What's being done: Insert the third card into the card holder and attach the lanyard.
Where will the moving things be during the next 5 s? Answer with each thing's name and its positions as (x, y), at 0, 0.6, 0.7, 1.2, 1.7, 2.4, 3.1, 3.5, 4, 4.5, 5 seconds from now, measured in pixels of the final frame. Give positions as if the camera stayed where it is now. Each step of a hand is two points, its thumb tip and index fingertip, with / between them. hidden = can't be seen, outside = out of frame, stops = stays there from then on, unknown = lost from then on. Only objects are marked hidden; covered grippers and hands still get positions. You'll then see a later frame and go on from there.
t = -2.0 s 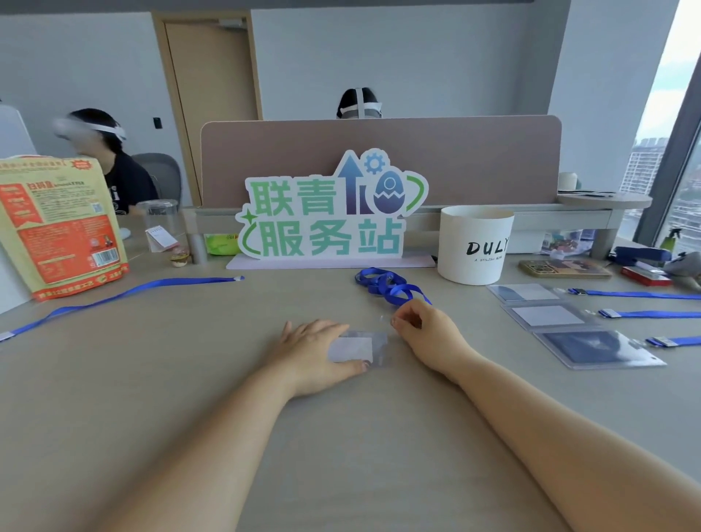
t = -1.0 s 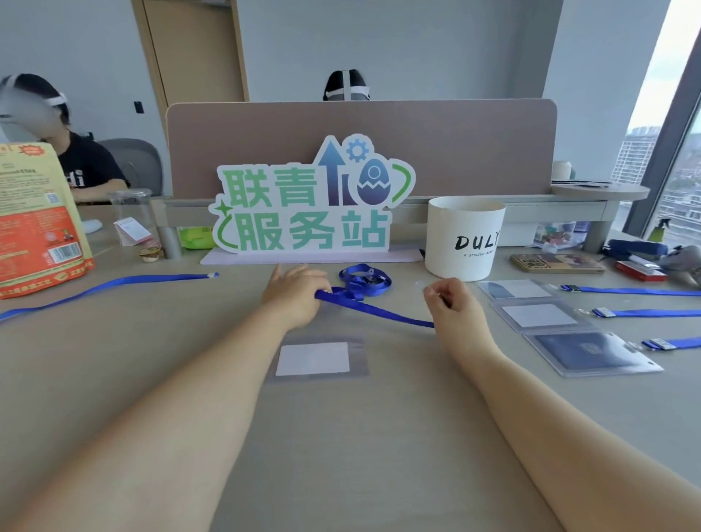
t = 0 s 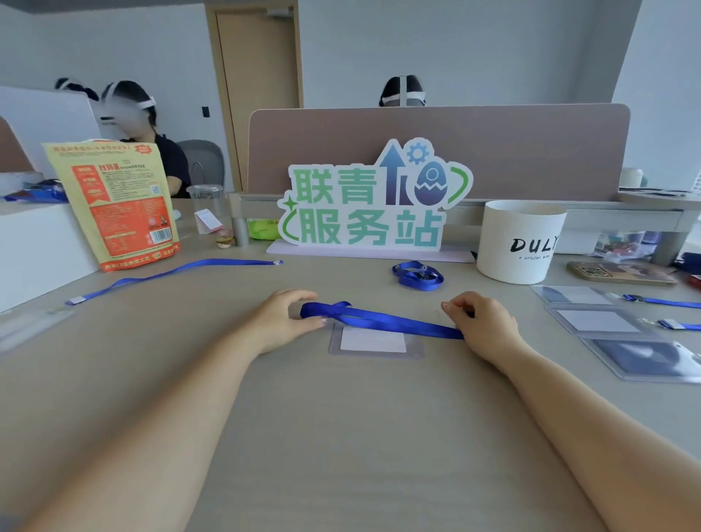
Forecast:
clear card holder with blank white card: (375, 340) (375, 340) (369, 337) (367, 339) (366, 336) (362, 355) (362, 335) (360, 333) (357, 342) (352, 340) (352, 339)
blue lanyard with clear clip: (367, 319) (386, 325) (386, 319) (387, 305) (380, 302) (377, 300) (388, 299) (386, 298) (378, 300) (373, 305) (368, 306)
left hand: (326, 318)/(321, 294) (382, 336)/(384, 320) (386, 344)/(387, 346) (389, 350)/(385, 326) (390, 344)/(376, 316) (400, 371)/(377, 312) (404, 362)/(388, 302) (402, 357)/(387, 301) (398, 359)/(389, 323) (384, 348)/(398, 333) (397, 356)/(400, 339)
right hand: (443, 303)/(446, 311) (427, 320)/(423, 320) (437, 315)/(433, 316) (427, 317)/(423, 318) (420, 314)/(416, 319) (422, 312)/(416, 315) (418, 322)/(408, 327) (421, 322)/(412, 324) (413, 330)/(405, 330) (423, 330)/(414, 325) (429, 336)/(400, 333)

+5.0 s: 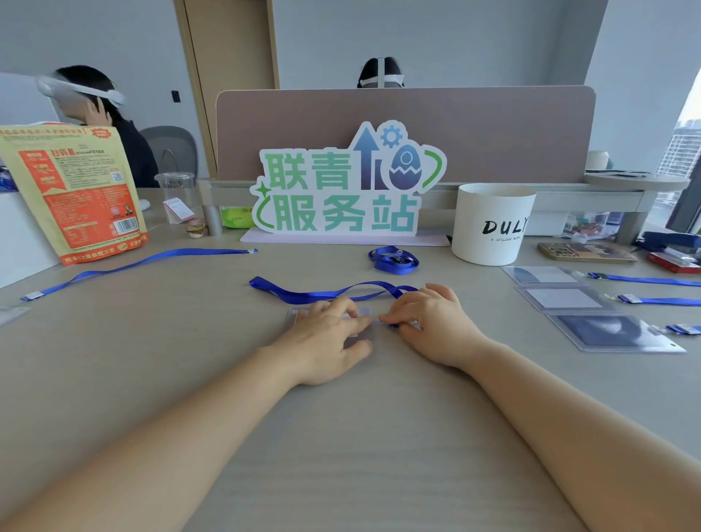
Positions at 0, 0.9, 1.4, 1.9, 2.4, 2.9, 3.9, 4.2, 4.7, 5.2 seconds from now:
clear card holder with blank white card: (329, 325) (319, 322) (290, 324) (297, 335) (297, 335) (297, 335) (297, 335) (297, 335) (307, 340) (352, 344)
blue lanyard with clear clip: (342, 291) (341, 295) (374, 307) (454, 352) (533, 383) (599, 388) (630, 396) (622, 403) (624, 402) (688, 395)
left hand: (371, 339)/(375, 322) (385, 338)/(385, 318) (393, 355)/(369, 323) (431, 394)/(392, 336) (490, 417)/(419, 346) (554, 423)/(479, 354) (562, 422)/(517, 364) (575, 427)/(511, 360) (532, 401)/(486, 338) (467, 399)/(422, 360)
right hand: (403, 318)/(375, 317) (399, 316)/(388, 311) (403, 320)/(411, 328) (471, 354)/(479, 363) (609, 368)/(614, 383) (691, 366)/(694, 384) outside (658, 426)/(618, 365) (666, 411)/(658, 352) (695, 430)/(657, 369)

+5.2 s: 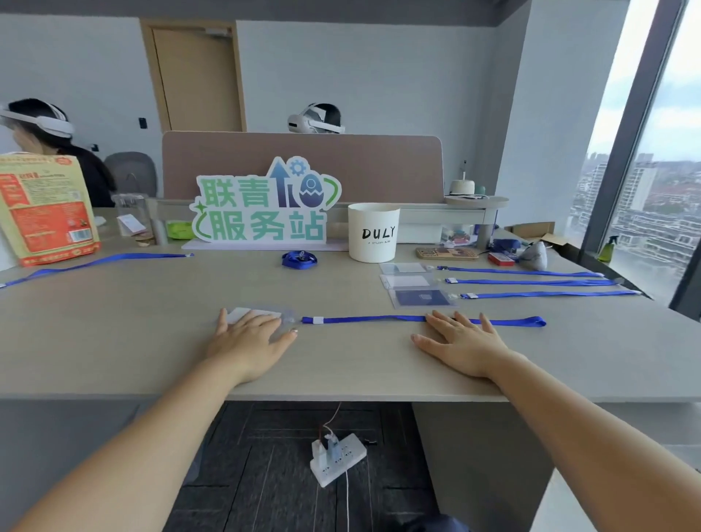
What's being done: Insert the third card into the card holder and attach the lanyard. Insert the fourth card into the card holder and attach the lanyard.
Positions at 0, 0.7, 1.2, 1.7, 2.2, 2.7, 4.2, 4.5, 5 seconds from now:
clear card holder with blank white card: (256, 318) (394, 324) (412, 325) (414, 320) (423, 320) stops
blue lanyard with clear clip: (418, 318) (575, 322) (597, 319) (588, 312) (590, 314) (590, 314) hidden hidden hidden
clear card holder with printed card: outside outside outside outside outside outside outside (21, 307) (121, 298)
blue lanyard with metal tip: (96, 261) (96, 261) (96, 261) (96, 261) (96, 261) (96, 261) (96, 261) (144, 264) (242, 277)
left hand: (294, 327)/(283, 313) (462, 341)/(440, 321) (490, 343)/(463, 320) (489, 343)/(455, 320) (484, 339)/(450, 302) (364, 333)/(345, 308) (9, 303)/outside (45, 319)/(51, 317) (178, 303)/(179, 299)
right hand: (417, 336)/(427, 312) (584, 327)/(578, 322) (591, 322)/(583, 311) (585, 315)/(574, 304) (588, 314)/(583, 295) (464, 306)/(461, 289) (82, 299)/(98, 276) (92, 299)/(98, 282) (199, 298)/(198, 299)

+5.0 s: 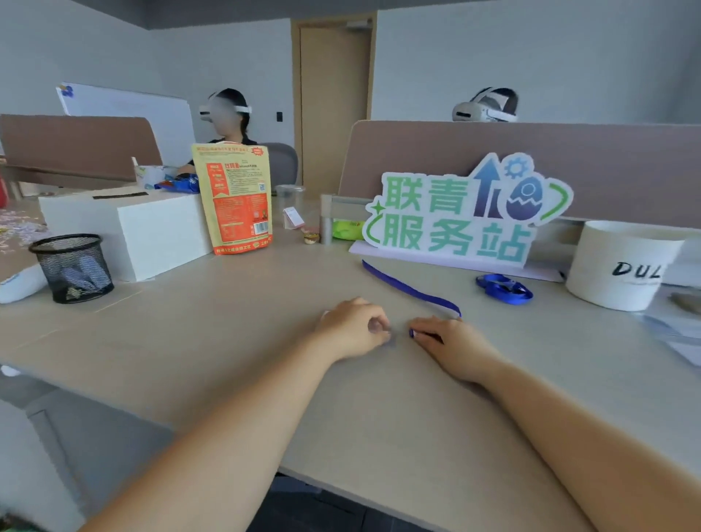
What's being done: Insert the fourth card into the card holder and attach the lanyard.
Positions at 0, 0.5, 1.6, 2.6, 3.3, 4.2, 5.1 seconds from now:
clear card holder with printed card: (334, 319) (376, 311) (374, 313) (411, 323) (421, 305) (358, 317) (352, 310)
blue lanyard with metal tip: (427, 297) (454, 303) (450, 304) (446, 305) (444, 305) (453, 302) (480, 329)
left hand: (392, 336)/(391, 330) (426, 328)/(422, 331) (422, 315)/(419, 322) (438, 346)/(413, 300) (456, 335)/(435, 289) (419, 324)/(397, 295) (484, 328)/(477, 332)
right hand: (419, 334)/(410, 332) (443, 330)/(434, 329) (441, 329)/(434, 332) (448, 326)/(443, 311) (452, 315)/(453, 319) (485, 325)/(482, 328) (516, 331)/(517, 332)

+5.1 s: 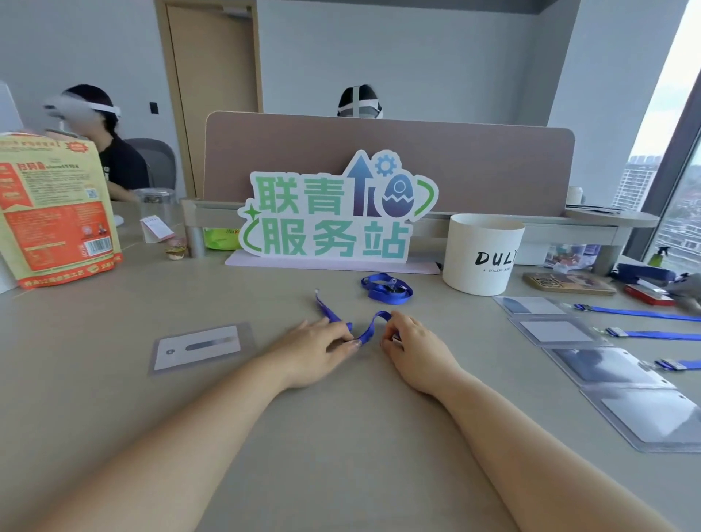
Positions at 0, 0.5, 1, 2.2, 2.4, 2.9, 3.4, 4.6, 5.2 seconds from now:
clear card holder with printed card: (199, 347) (199, 347) (221, 345) (415, 306) (414, 308) (335, 335) (303, 349) (313, 352) (301, 353)
blue lanyard with metal tip: (365, 332) (339, 351) (354, 345) hidden hidden hidden hidden hidden hidden
blue lanyard with white buckle: (387, 289) (387, 289) (387, 289) (387, 289) (387, 289) (382, 289) (367, 318) (397, 317) (400, 323)
left hand: (356, 340)/(351, 344) (338, 356)/(332, 345) (279, 354)/(273, 333) (432, 329)/(432, 313) (430, 329)/(431, 316) (333, 347)/(346, 344) (321, 352)/(323, 340) (336, 365)/(321, 322) (343, 376)/(316, 332)
right hand: (388, 337)/(389, 338) (328, 368)/(331, 323) (362, 349)/(345, 348) (477, 202)/(489, 199) (465, 218)/(466, 212) (378, 312)/(373, 308) (370, 331)/(382, 318) (388, 329)/(382, 330) (365, 333)/(362, 331)

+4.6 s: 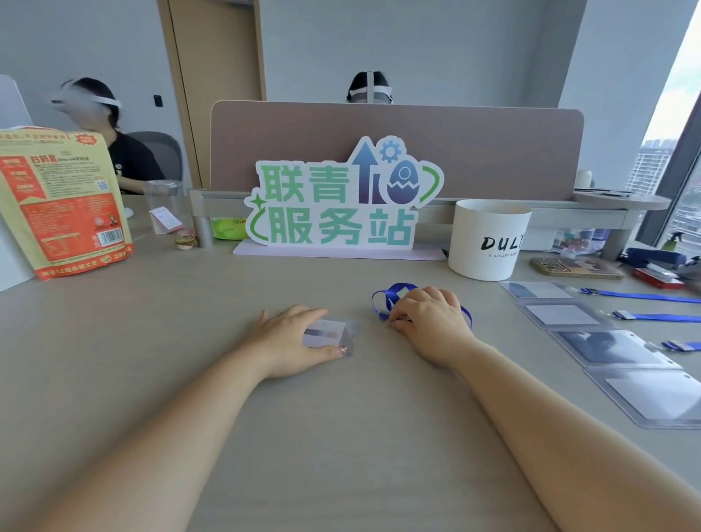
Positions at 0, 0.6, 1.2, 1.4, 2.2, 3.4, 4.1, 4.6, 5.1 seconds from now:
clear card holder with printed card: (321, 335) (308, 335) (308, 331) (305, 336) (299, 329) (300, 326) (249, 332) (237, 364) (237, 364)
blue lanyard with white buckle: (403, 302) (406, 307) (404, 308) (402, 313) (400, 310) (398, 309) (376, 316) (386, 339) (406, 374)
left hand: (344, 347)/(328, 307) (350, 357)/(324, 316) (347, 353)/(327, 307) (343, 355)/(327, 319) (341, 336)/(350, 328) (353, 348)/(347, 338) (353, 357)/(335, 322) (372, 374)/(340, 332) (431, 433)/(375, 366)
right hand: (395, 312)/(388, 314) (371, 317)/(369, 315) (365, 320)/(363, 317) (361, 327)/(361, 324) (364, 326)/(356, 315) (373, 326)/(358, 327) (374, 318)/(375, 321) (413, 329)/(413, 331) (457, 381)/(452, 380)

